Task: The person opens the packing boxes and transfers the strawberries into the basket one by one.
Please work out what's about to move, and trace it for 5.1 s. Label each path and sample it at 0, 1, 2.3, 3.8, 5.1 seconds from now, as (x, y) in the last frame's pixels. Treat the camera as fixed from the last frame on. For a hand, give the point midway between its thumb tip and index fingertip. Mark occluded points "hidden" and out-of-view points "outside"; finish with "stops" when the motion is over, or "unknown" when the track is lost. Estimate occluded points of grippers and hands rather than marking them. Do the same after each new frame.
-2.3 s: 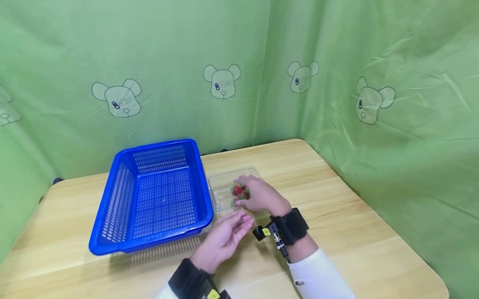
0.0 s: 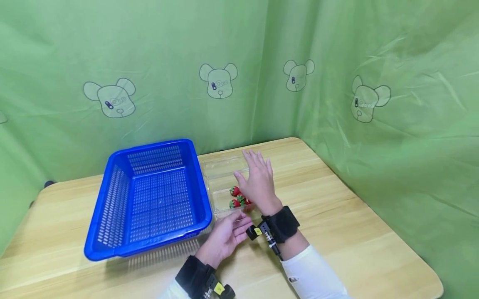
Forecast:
left hand: (254, 211) (173, 189) (116, 225) stops
right hand: (251, 162) (253, 173) (259, 197) (252, 189) (252, 188)

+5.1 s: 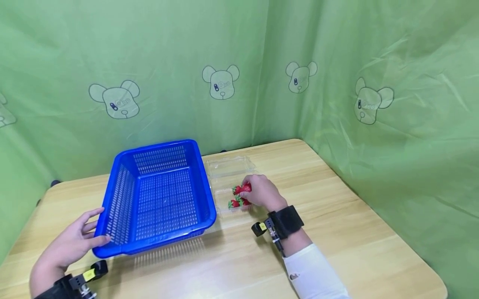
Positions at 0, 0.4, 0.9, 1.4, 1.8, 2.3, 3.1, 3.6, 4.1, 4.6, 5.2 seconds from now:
large red strawberry: (246, 188) (244, 181) (243, 180) (239, 179) (235, 180) (231, 181) (226, 182) (221, 185) (220, 182) (213, 188) (207, 193)
right hand: (253, 189) (251, 181) (248, 179) (245, 178) (241, 179) (237, 180) (231, 181) (227, 183) (226, 182) (220, 186) (212, 192)

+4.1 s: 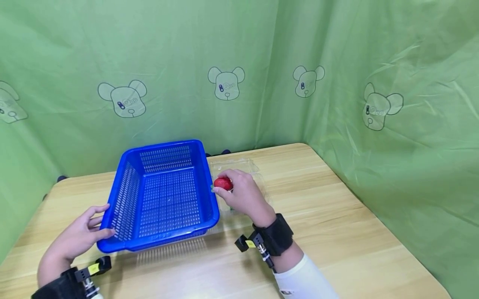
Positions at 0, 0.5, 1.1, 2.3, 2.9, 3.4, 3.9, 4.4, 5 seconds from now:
large red strawberry: (222, 184) (216, 188) (209, 194) (193, 183) stops
right hand: (228, 183) (222, 187) (214, 193) (208, 199) (216, 192) (225, 184) (232, 182) (237, 188) (242, 199)

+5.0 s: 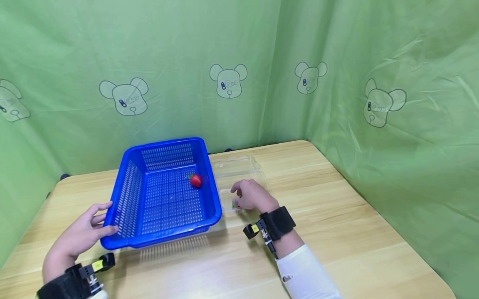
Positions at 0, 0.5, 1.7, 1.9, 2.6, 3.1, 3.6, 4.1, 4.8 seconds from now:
small red strawberry: (237, 204) (236, 204) (236, 201) (235, 198) (235, 191) (235, 190) (235, 189) (235, 188) (234, 185)
right hand: (244, 196) (244, 200) (245, 199) (244, 197) (242, 189) (241, 189) stops

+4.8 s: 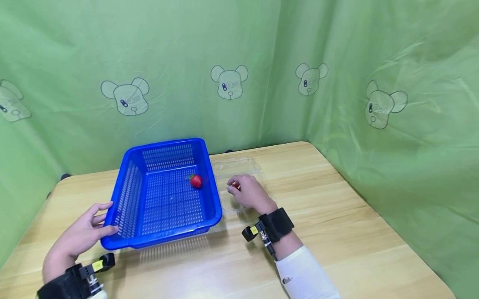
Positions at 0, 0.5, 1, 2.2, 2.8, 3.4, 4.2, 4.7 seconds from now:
small red strawberry: (235, 186) (235, 185) (234, 183) (234, 181) (232, 181) (229, 182) (225, 181) (217, 185)
right hand: (240, 187) (240, 186) (238, 185) (239, 181) (238, 181) (236, 181) (232, 182) (225, 186)

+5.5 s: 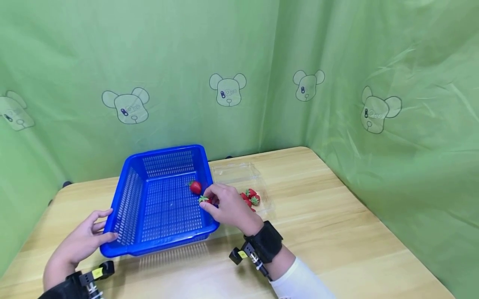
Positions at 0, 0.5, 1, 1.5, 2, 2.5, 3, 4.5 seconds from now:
small red strawberry: (207, 200) (203, 201) (188, 226) stops
right hand: (215, 200) (213, 202) (213, 201) (216, 199) (245, 178) (252, 185) (249, 192) (251, 199)

